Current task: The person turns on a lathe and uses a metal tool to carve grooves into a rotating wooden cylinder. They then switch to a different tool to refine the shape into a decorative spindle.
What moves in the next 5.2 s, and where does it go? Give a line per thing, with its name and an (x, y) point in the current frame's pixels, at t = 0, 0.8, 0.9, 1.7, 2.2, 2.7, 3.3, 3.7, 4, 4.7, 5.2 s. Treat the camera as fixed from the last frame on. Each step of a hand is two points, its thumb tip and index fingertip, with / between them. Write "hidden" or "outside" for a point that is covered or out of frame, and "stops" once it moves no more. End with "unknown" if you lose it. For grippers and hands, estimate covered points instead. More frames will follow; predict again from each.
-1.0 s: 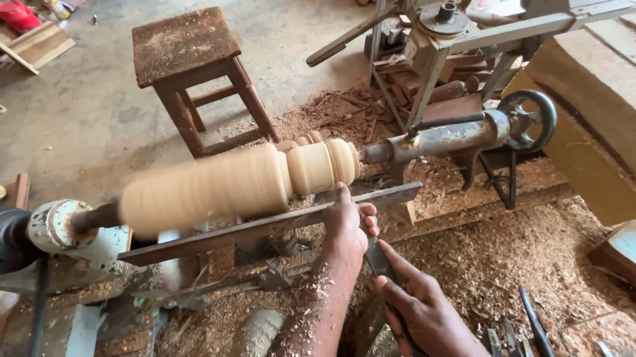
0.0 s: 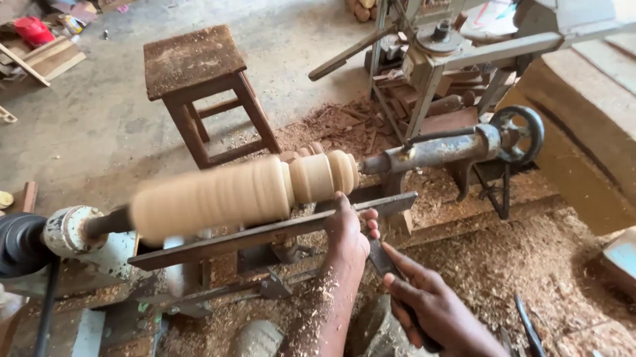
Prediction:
flat metal turning chisel: (386, 268) (372, 276) (369, 281) (378, 266) (390, 253) (378, 267) (372, 276) (375, 276) (360, 282) (398, 299) outside
left hand: (335, 196)/(352, 207) (335, 199)/(359, 216) (340, 197)/(360, 213) (330, 199)/(353, 211) (329, 205)/(349, 209) (331, 203)/(336, 210) (335, 204)/(347, 212) (326, 204)/(347, 212) (333, 202)/(360, 221) (333, 225)/(365, 242) outside
right hand: (384, 277)/(382, 251) (367, 291)/(370, 258) (364, 297)/(372, 265) (384, 282)/(378, 259) (395, 277)/(374, 247) (384, 279)/(379, 252) (372, 298)/(378, 259) (373, 299)/(369, 264) (352, 306)/(361, 267) (406, 321)/(404, 283) outside

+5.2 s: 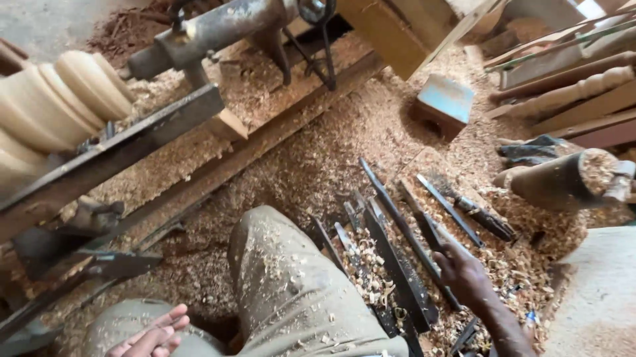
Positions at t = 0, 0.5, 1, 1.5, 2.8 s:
flat metal turning chisel: (425, 224) (438, 230) stops
wide dark pointed chisel: (392, 260) (392, 260) (391, 229) (207, 197) (171, 185)
left hand: (166, 328)/(176, 317) (181, 337)/(184, 312) (229, 299)/(225, 282) (164, 165)/(180, 183) (81, 104)/(119, 111)
right hand: (438, 255)/(436, 258) (388, 225)/(387, 218) (376, 201)/(382, 198) (255, 232)/(245, 199) (135, 224)/(148, 174)

